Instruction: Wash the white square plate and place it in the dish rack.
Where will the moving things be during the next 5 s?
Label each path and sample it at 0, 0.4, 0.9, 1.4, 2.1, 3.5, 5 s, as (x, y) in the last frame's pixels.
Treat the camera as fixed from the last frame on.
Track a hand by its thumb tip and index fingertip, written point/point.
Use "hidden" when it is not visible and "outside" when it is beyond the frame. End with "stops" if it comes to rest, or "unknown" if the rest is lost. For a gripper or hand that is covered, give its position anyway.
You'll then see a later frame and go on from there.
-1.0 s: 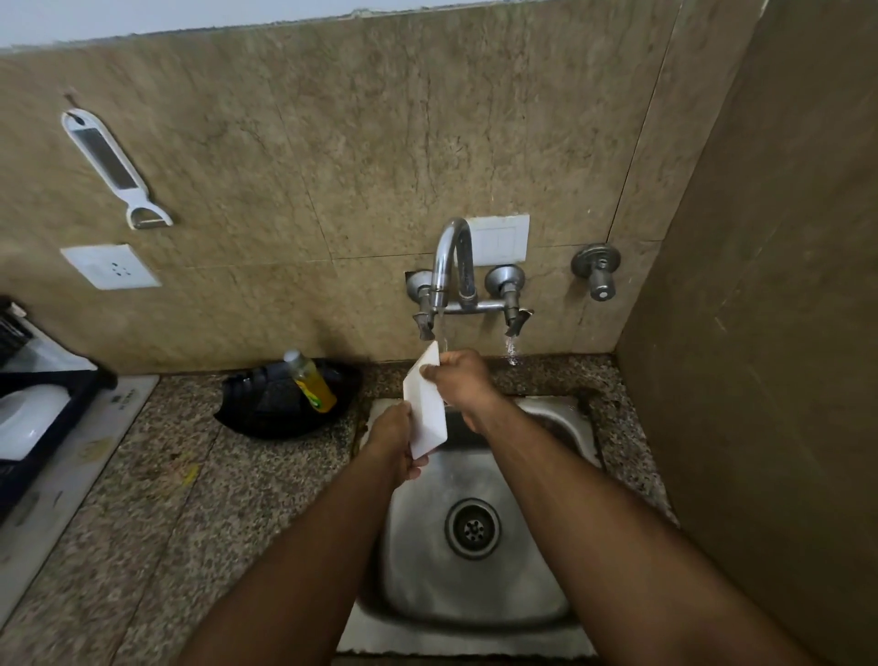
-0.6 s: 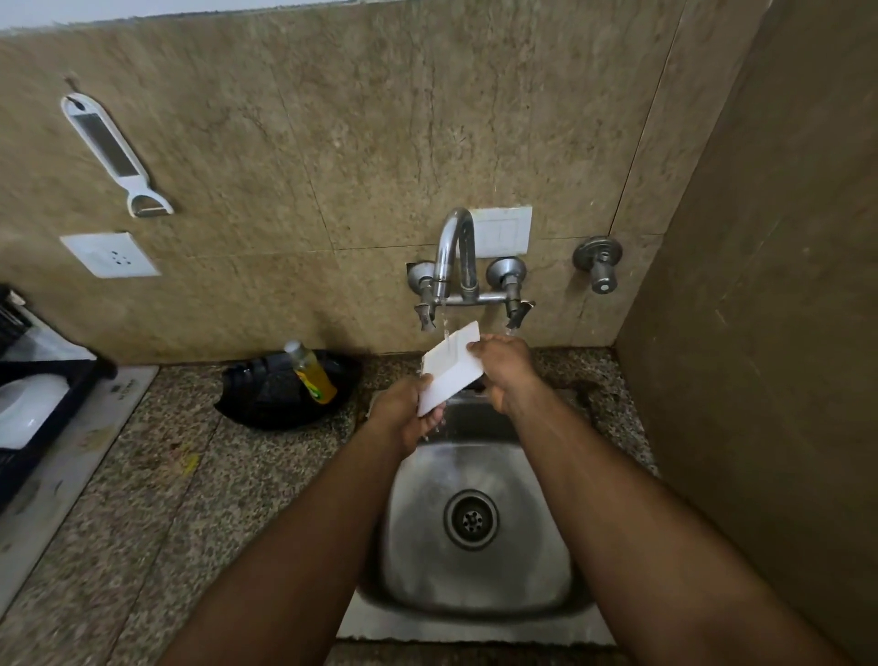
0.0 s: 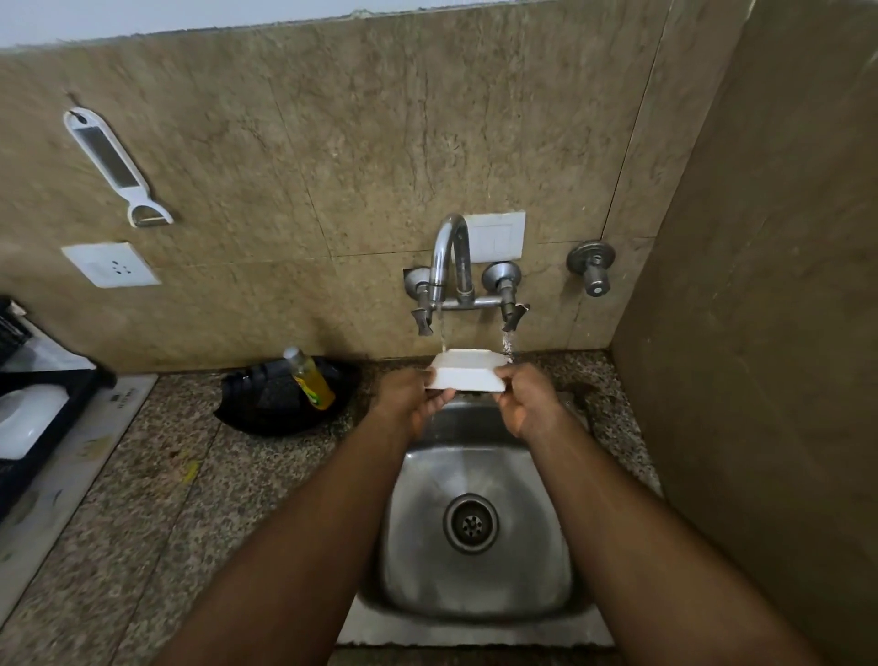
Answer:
white square plate: (468, 371) (474, 397) (465, 414) (455, 436) (469, 415) (475, 388) outside
left hand: (436, 377)/(439, 376) (444, 391)/(444, 388) (443, 419)/(446, 402) (415, 435)/(423, 422) (415, 390)/(413, 361) (399, 348)/(396, 320) outside
right hand: (492, 375)/(491, 364) (518, 350)/(530, 313) (485, 378)/(496, 355) (493, 425)/(493, 413) (524, 386)/(516, 356) (523, 342)/(515, 328) outside

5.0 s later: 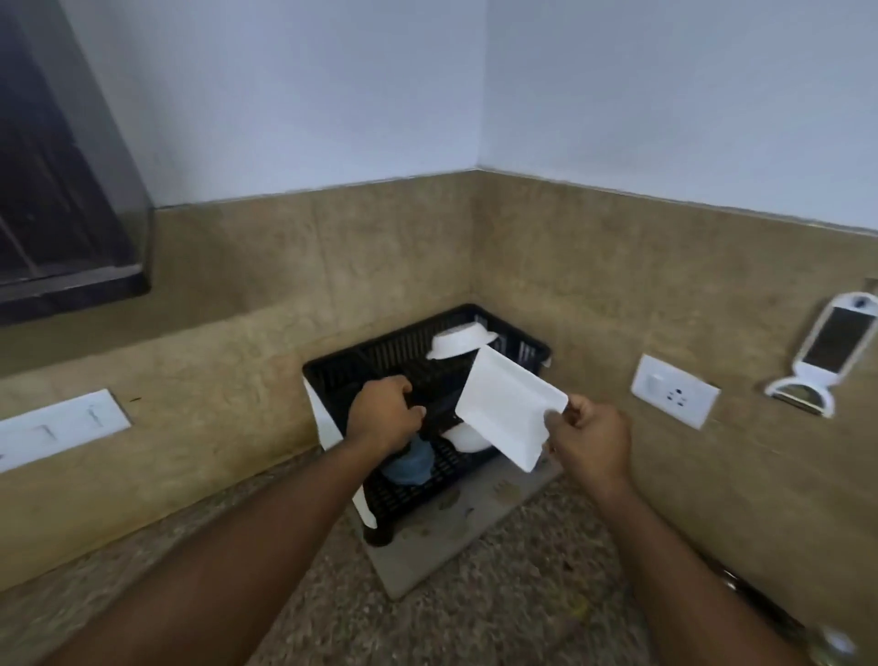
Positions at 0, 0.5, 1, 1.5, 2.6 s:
white square plate: (510, 406) (398, 329) (396, 348) (394, 357) (408, 559)
left hand: (426, 408)/(408, 393) (413, 393)/(380, 365) (414, 395)/(361, 349) (414, 394)/(363, 351) outside
right hand: (553, 413)/(546, 408) (431, 354)/(427, 330) (404, 364)/(393, 349) (413, 372)/(410, 367) outside

